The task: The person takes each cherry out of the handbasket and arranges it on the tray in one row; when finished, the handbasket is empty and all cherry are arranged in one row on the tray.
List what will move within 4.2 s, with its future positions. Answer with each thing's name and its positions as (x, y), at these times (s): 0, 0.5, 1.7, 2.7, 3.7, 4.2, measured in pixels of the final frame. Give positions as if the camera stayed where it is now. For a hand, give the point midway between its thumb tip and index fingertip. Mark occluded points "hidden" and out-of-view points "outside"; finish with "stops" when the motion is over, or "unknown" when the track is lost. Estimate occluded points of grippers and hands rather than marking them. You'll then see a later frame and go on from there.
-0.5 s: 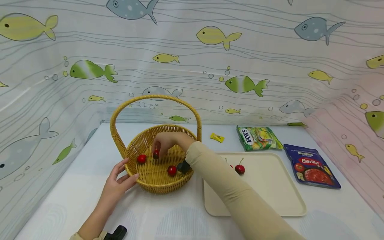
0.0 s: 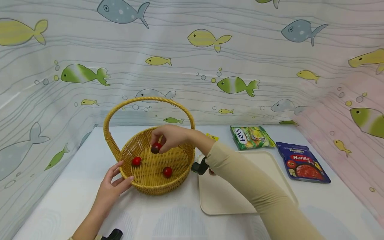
dark red cherry: (156, 148) (181, 160) (240, 167) (247, 169) stops
right hand: (153, 151) (176, 163) (234, 172) (242, 173) (240, 170) (242, 166)

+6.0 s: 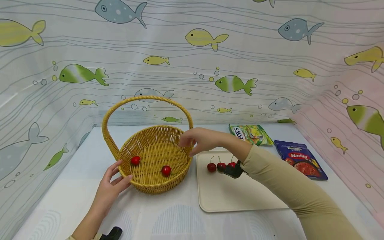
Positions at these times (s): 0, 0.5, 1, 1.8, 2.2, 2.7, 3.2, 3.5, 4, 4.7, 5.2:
dark red cherry: (166, 171) (166, 171) (166, 171) (166, 171) (166, 171) (157, 160) (169, 154) (187, 154) (212, 162) (245, 165) (256, 165)
right hand: (181, 154) (159, 156) (152, 156) (159, 170) (162, 171) (152, 162) (164, 157) (181, 159) (205, 165) (238, 170) (250, 168)

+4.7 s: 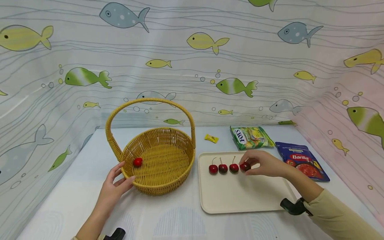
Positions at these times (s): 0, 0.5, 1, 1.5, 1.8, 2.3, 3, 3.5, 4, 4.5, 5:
dark red cherry: (246, 166) (257, 166) stops
right hand: (239, 171) (251, 170) (251, 170) (250, 170) (251, 168) (248, 160) (229, 153) (210, 152) (189, 155) (169, 157) (149, 158)

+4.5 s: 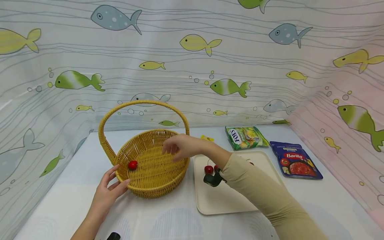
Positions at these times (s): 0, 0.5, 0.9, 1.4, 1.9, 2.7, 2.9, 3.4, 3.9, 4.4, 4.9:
bright red cherry: (133, 165) (133, 165) (133, 165) (133, 165) (133, 165) (139, 172) (139, 166) (149, 157) (176, 158) (209, 160) (239, 162)
right hand: (163, 159) (144, 160) (134, 155) (129, 162) (131, 167) (134, 172) (135, 168) (145, 158) (174, 159) (206, 163) (237, 164)

